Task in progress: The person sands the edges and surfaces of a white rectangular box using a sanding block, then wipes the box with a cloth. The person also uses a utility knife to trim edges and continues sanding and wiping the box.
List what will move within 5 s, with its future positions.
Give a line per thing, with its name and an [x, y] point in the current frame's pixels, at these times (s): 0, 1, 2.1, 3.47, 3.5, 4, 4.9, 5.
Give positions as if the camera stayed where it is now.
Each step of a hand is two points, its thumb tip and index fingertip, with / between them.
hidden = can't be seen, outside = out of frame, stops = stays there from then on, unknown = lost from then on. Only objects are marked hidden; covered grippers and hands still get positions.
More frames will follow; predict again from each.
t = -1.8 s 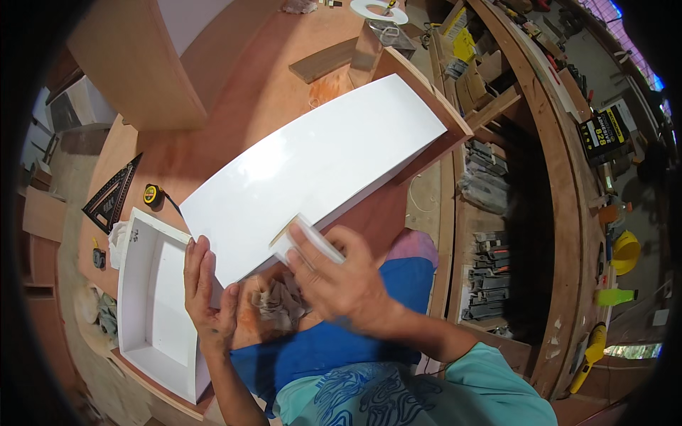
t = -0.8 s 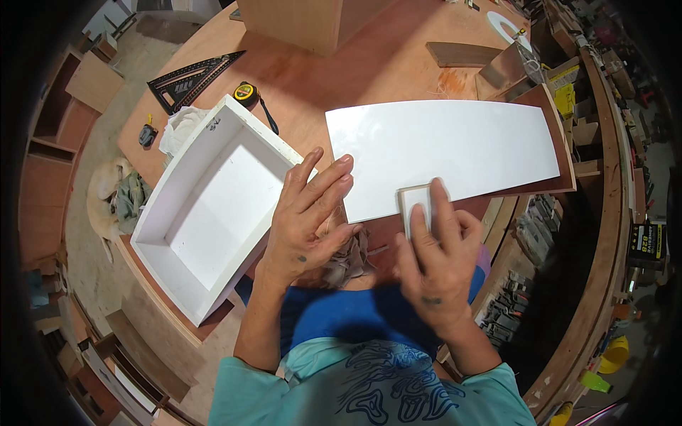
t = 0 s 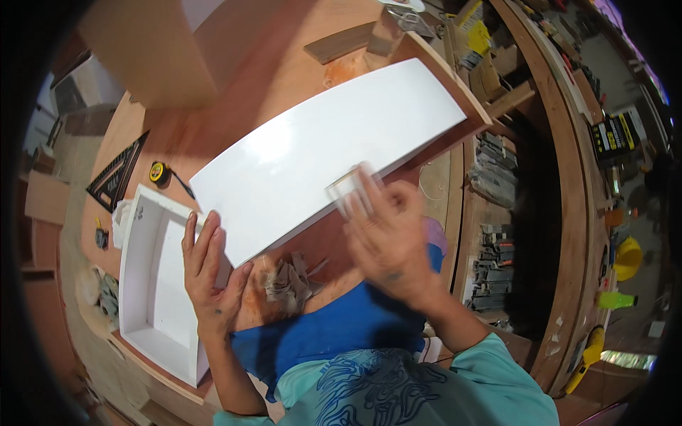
white sanding block: [353, 193] [427, 153] [411, 213] [410, 214] [417, 208] [422, 136] [411, 150] [437, 129]
crumpled beige rag: [288, 282] [288, 282] [288, 282] [318, 273] [314, 280] [305, 281] stops
left hand: [240, 264]/[223, 225] [272, 207]/[285, 198] [290, 129]/[273, 91] [302, 279]/[299, 260] [299, 285]/[295, 266] [271, 226]/[279, 212] [274, 219]/[281, 213] [268, 226]/[272, 219]
right hand: [356, 226]/[352, 196] [420, 180]/[428, 158] [429, 208]/[412, 192] [403, 239]/[413, 207] [410, 225]/[423, 193] [409, 160]/[418, 134] [416, 176]/[411, 149] [430, 155]/[429, 130]

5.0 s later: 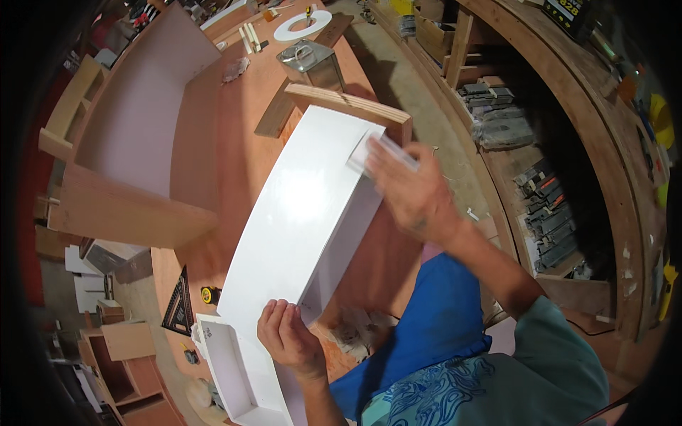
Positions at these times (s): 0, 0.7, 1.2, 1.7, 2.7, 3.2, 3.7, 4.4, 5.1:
white sanding block: [379, 155] [366, 190] [336, 242] [293, 321] [329, 240] [341, 223] [338, 236] [403, 238] [397, 236]
left hand: [291, 311]/[289, 307] [282, 338]/[280, 334] [297, 331]/[270, 325] [299, 330]/[266, 324] [285, 342]/[263, 332] [275, 348]/[256, 337] [265, 350]/[263, 342] [308, 238]/[307, 236] [312, 276]/[304, 244]
right hand: [389, 184]/[371, 163] [387, 197]/[373, 171] [368, 239]/[352, 210] [335, 314]/[313, 294] [360, 250]/[343, 224] [363, 241]/[341, 218] [349, 266]/[325, 247] [402, 260]/[399, 239] [397, 255]/[393, 234]

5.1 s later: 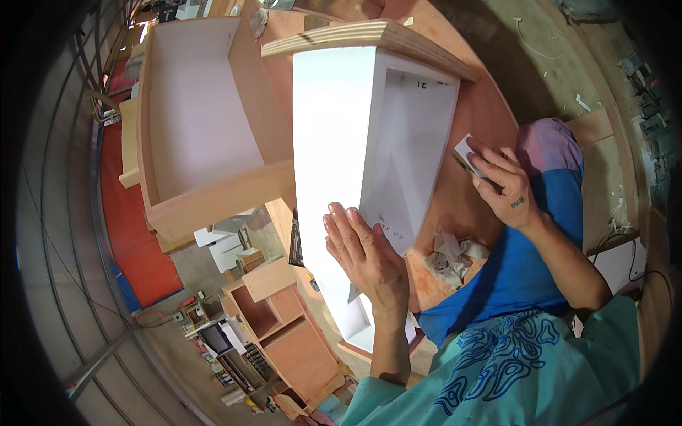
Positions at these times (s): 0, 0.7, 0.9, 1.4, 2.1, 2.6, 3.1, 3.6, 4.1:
white sanding block: [472, 160] [466, 157] [471, 151] [498, 131] [493, 180] [486, 219] [462, 218] [454, 220] [454, 220]
black and grey utility knife: hidden hidden hidden hidden hidden hidden hidden [587, 278] [426, 293]
left hand: [373, 228]/[349, 204] [371, 118]/[357, 67] [381, 131]/[372, 73] [395, 232]/[371, 208] [419, 277]/[401, 259] [490, 230]/[475, 201] [484, 240]/[474, 219] [500, 238]/[484, 175] [444, 252]/[451, 212]
right hand: [481, 179]/[471, 154] [478, 186]/[466, 157] [480, 179]/[471, 152] [497, 153]/[492, 125] [477, 218]/[480, 216] [642, 346]/[655, 223] unknown

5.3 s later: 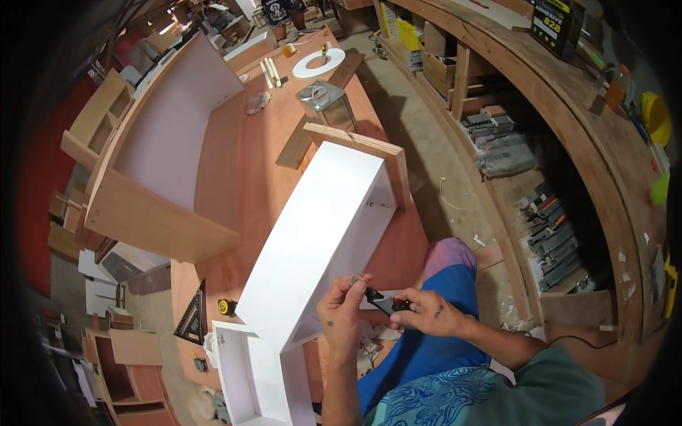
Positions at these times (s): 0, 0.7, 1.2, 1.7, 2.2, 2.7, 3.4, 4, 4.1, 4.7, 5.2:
black and grey utility knife: [388, 305] [405, 186] [397, 182] [390, 207] [398, 190] [349, 278] [295, 363] [366, 354] [386, 341] [410, 309] [411, 306]
left hand: [361, 283]/[366, 283] [272, 328]/[265, 319] [301, 332]/[285, 319] [304, 330]/[286, 318] [305, 329]/[286, 317] [308, 324]/[289, 311] [305, 336]/[274, 314] [297, 337]/[294, 334] [294, 332]/[291, 330] [338, 235]/[322, 235] [351, 161]/[335, 167]
right hand: [393, 316]/[386, 300] [412, 188]/[409, 164] [411, 178]/[409, 165] [410, 202]/[406, 190] [413, 185]/[408, 172] [377, 261]/[372, 248] [328, 346]/[316, 340] [375, 349]/[374, 338] [389, 340]/[390, 329] [402, 321]/[407, 308] [398, 317]/[404, 306]

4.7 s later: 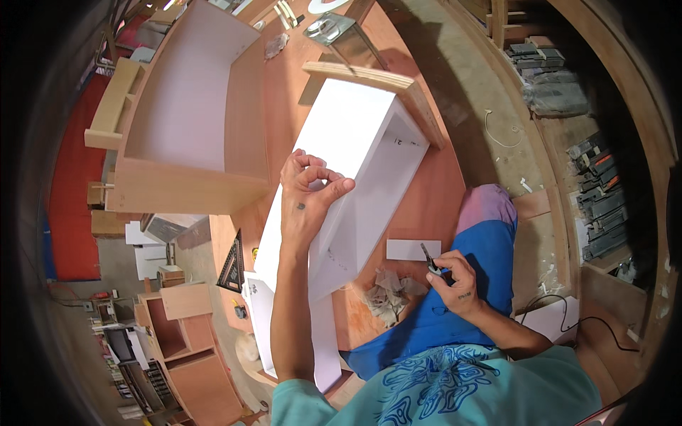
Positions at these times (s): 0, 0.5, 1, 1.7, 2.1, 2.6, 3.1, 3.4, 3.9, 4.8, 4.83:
black and grey utility knife: [436, 268] [434, 266] [437, 267] [447, 204] [433, 128] [435, 125] [437, 122] [440, 122] [416, 178] [333, 308] [327, 312]
left hand: [354, 184]/[338, 183] [363, 99]/[349, 105] [390, 110]/[362, 109] [354, 200]/[342, 168] [331, 286]/[306, 262] [335, 286]/[307, 263] [338, 286]/[309, 264] [340, 284]/[310, 263] [328, 287]/[314, 263] [330, 292]/[290, 272] [330, 292]/[290, 272]
right hand: [429, 277]/[436, 264] [426, 273]/[433, 260] [429, 272]/[435, 260] [439, 207]/[444, 189] [429, 134]/[425, 114] [432, 130]/[428, 111] [433, 127]/[427, 109] [436, 128]/[428, 109] [412, 184]/[404, 166] [341, 315]/[326, 306] [340, 320]/[325, 312]

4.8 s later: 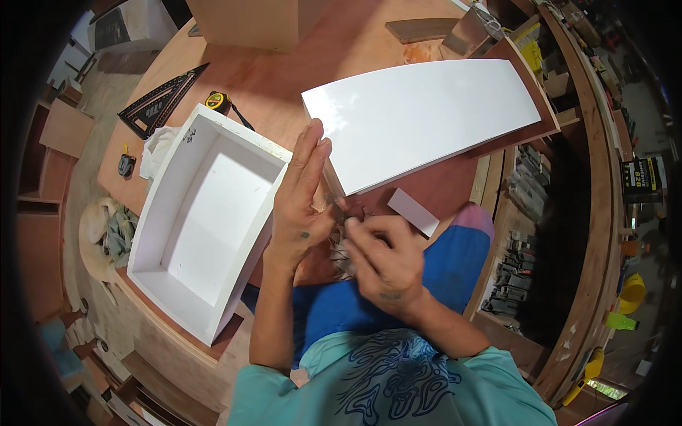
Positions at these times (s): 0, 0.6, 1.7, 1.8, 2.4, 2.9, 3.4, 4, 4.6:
black and grey utility knife: [345, 224] [551, 172] [468, 239] [467, 239] [441, 232] [431, 238] [433, 241] [438, 237] [450, 252]
left hand: [345, 200]/[332, 140] [361, 205]/[373, 180] [455, 157]/[478, 130] [422, 170]/[445, 139] [323, 207]/[313, 179] [327, 194]/[327, 186] [447, 147]/[440, 136] [519, 110]/[516, 107] [450, 223]/[445, 228]
right hand: [352, 243]/[353, 222] [543, 172]/[552, 153] [471, 230]/[468, 218] [471, 226]/[467, 214] [444, 219]/[439, 207] [430, 228]/[428, 213] [435, 229]/[429, 222] [443, 225]/[434, 223] [443, 247]/[438, 230]

